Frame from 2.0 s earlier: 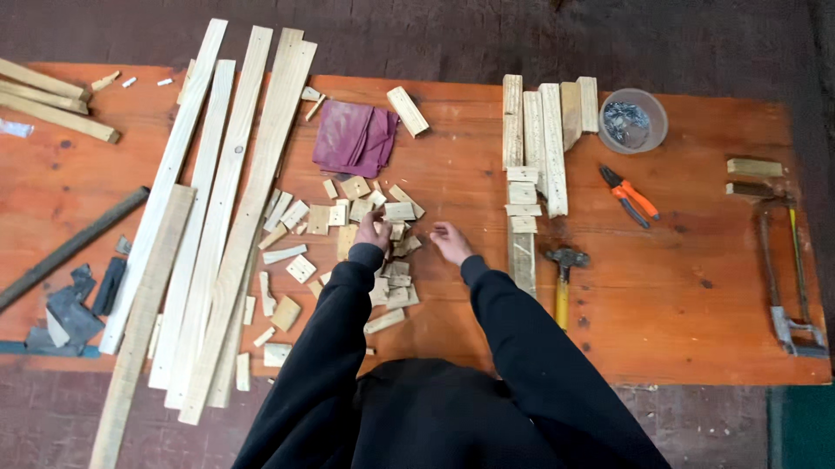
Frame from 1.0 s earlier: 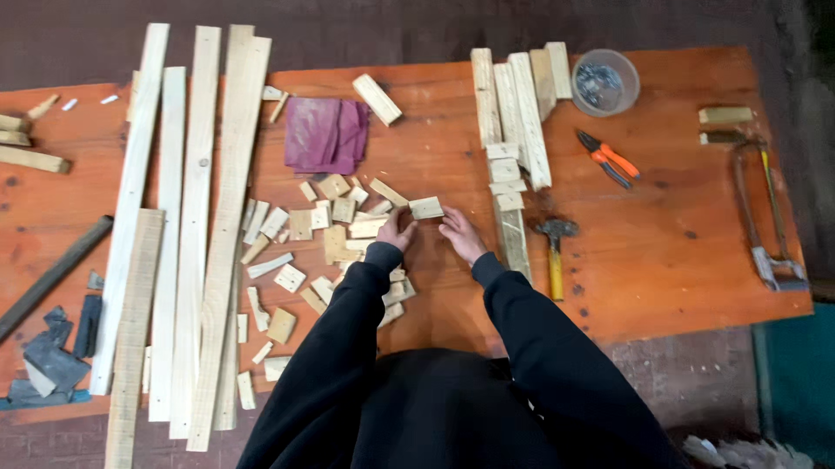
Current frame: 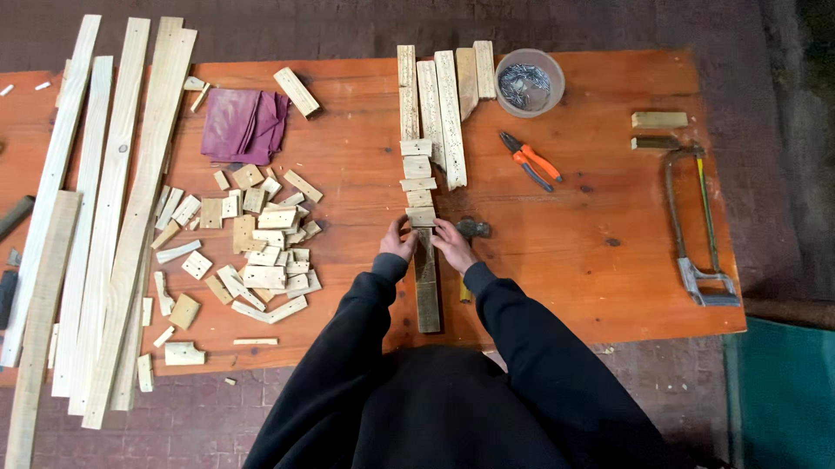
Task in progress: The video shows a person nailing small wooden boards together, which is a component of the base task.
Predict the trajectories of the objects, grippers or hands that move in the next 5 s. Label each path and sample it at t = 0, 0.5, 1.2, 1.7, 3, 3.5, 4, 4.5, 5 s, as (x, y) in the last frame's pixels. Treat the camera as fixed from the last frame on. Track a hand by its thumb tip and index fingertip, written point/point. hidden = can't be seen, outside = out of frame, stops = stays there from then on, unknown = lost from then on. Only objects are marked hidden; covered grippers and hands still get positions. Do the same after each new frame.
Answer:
left hand: (416, 231)/(405, 214) (419, 235)/(408, 217) (422, 238)/(409, 215) (430, 221)/(427, 207) (501, 123)/(500, 122) (508, 118)/(507, 119) (504, 123)/(505, 124) (500, 124)/(500, 125) (506, 122)/(506, 124)
right hand: (430, 237)/(434, 217) (440, 240)/(445, 221) (426, 237)/(436, 219) (460, 230)/(469, 215) (535, 101)/(532, 102) (531, 101)/(532, 102) (526, 97)/(526, 98) (527, 94)/(529, 98) (540, 81)/(538, 71)

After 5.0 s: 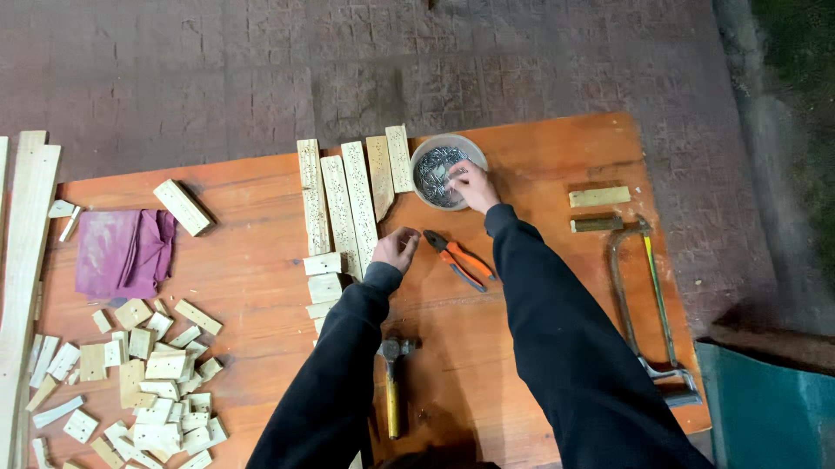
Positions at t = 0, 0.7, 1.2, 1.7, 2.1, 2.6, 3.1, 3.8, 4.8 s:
yellow-handled hammer: (393, 378) (393, 378) (393, 378) (393, 378) (393, 378) (393, 378) (389, 380) (360, 371) (361, 373)
small steel nail: (450, 180) (380, 294) (325, 376) (322, 353) (326, 345) (327, 347) (327, 348) hidden hidden
left hand: (415, 237)/(417, 236) (379, 295)/(383, 287) (316, 369)/(318, 363) (321, 352)/(320, 349) (326, 345)/(325, 342) (329, 347)/(327, 344) (330, 350)/(326, 348) (331, 350)/(328, 348) (328, 361)/(312, 350)
right hand: (450, 185)/(447, 173) (386, 300)/(386, 285) (337, 379)/(340, 372) (375, 379)/(379, 375) (374, 378)/(379, 376) (372, 382)/(377, 380) (373, 383)/(395, 373) (331, 366)/(338, 362) (335, 362)/(343, 382)

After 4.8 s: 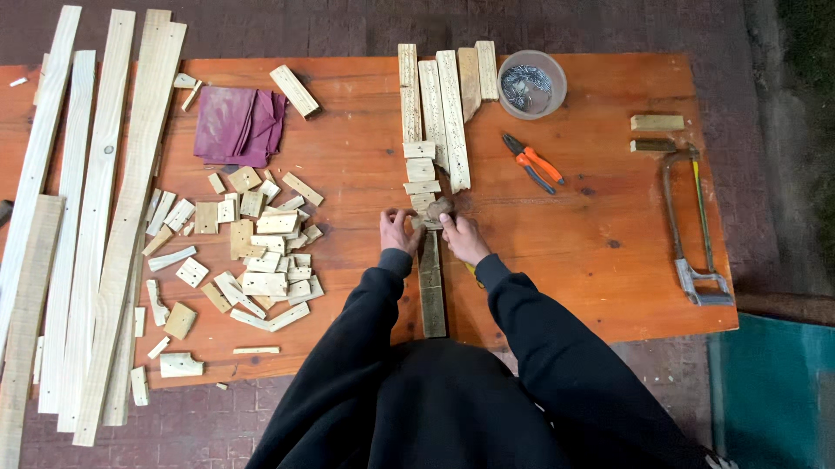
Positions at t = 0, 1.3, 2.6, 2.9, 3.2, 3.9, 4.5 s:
yellow-handled hammer: (455, 236) (450, 236) (446, 234) (454, 233) (457, 240) (452, 237) (469, 250)
right hand: (444, 213)/(446, 235) (433, 217)/(442, 244) (432, 214)/(442, 233) (449, 212)/(443, 232) (453, 218)/(443, 233) (454, 210)/(441, 227) (465, 228)/(461, 242)

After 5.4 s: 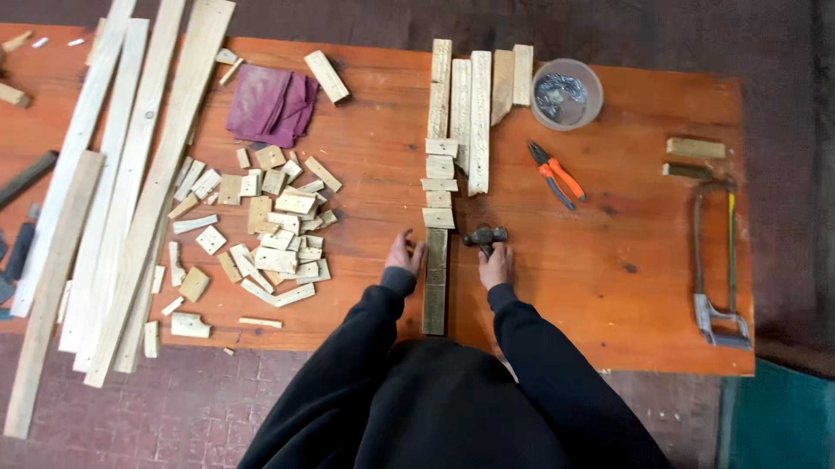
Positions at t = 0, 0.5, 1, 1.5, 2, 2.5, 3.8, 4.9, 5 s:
small darker tan wooden board: (273, 181) (273, 181) (273, 181) (273, 181) (266, 182) (268, 180) (432, 242) stops
left hand: (420, 243)/(412, 228) (405, 252)/(402, 249) (357, 245)/(358, 244) (276, 220)/(279, 219) (269, 206)/(263, 195) (265, 202)/(256, 184) (420, 252)/(420, 235) stops
right hand: (479, 255)/(493, 246) (480, 271)/(492, 249) (465, 253)/(489, 243) (337, 222)/(347, 214) (266, 182)/(271, 164) (267, 194)/(259, 167) (439, 270)/(443, 247) (433, 263)/(442, 244) (433, 263)/(444, 244)

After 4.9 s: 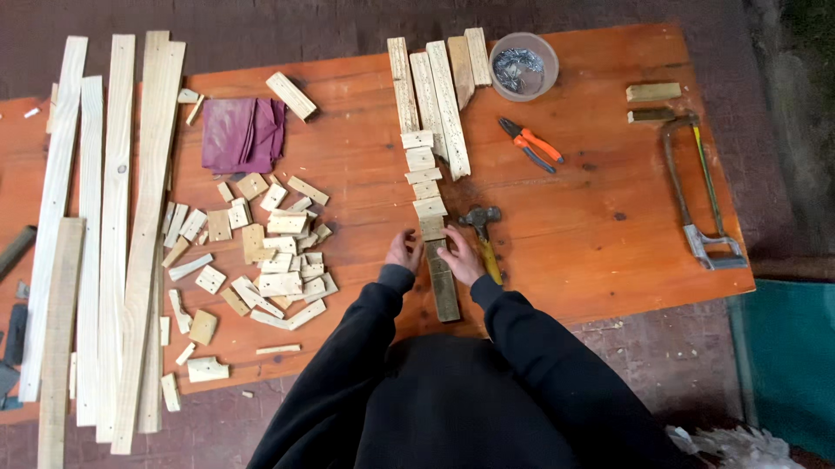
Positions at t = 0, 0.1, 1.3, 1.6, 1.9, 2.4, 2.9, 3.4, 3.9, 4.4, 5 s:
left hand: (419, 241)/(413, 229) (424, 245)/(415, 230) (483, 141)/(480, 144) (487, 119)/(485, 125) (489, 109)/(489, 114) (490, 107)/(490, 113) (486, 111)/(487, 117) (485, 110)/(485, 116) (484, 112)/(485, 119) (485, 112)/(485, 120) (497, 121)/(498, 121)
right hand: (436, 249)/(440, 229) (436, 248)/(442, 229) (524, 128)/(522, 129) (527, 93)/(526, 94) (522, 78)/(520, 74) (511, 79)/(511, 73) (506, 80)/(507, 77) (509, 76)/(508, 75) (506, 80)/(506, 78) (501, 80)/(505, 79) (519, 104)/(518, 104)

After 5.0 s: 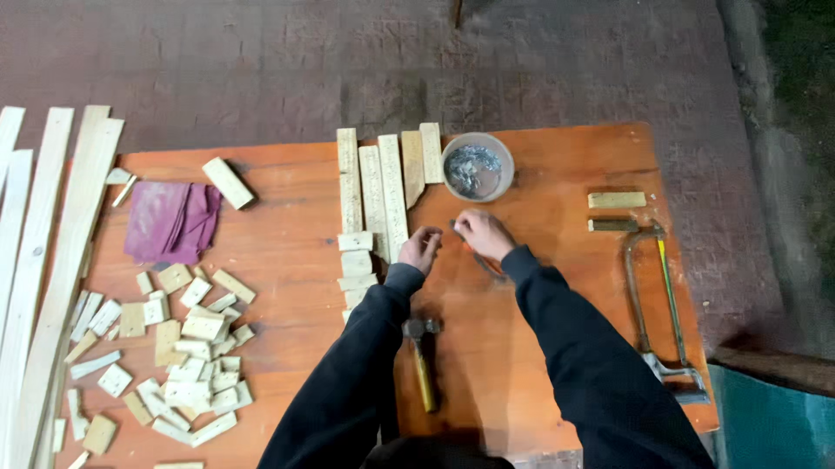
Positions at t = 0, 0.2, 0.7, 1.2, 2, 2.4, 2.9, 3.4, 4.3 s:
yellow-handled hammer: (421, 358) (421, 358) (421, 358) (421, 358) (421, 358) (414, 355) (402, 373) (383, 367) (385, 375)
small steel nail: (453, 227) (423, 294) (359, 354) (353, 350) (353, 344) (355, 342) (356, 340) (355, 341) hidden
left hand: (436, 237)/(440, 234) (425, 295)/(425, 292) (347, 351)/(353, 344) (349, 345)/(352, 340) (356, 342)/(356, 339) (354, 343)/(353, 343) (356, 342)/(356, 341) (355, 342)/(354, 340) (354, 350)/(346, 335)
right hand: (457, 226)/(457, 224) (427, 291)/(430, 289) (364, 358)/(366, 356) (356, 351)/(362, 350) (350, 351)/(359, 352) (396, 364)/(415, 349) (383, 358)/(380, 367) (362, 359)/(363, 370) (368, 366)/(369, 379)

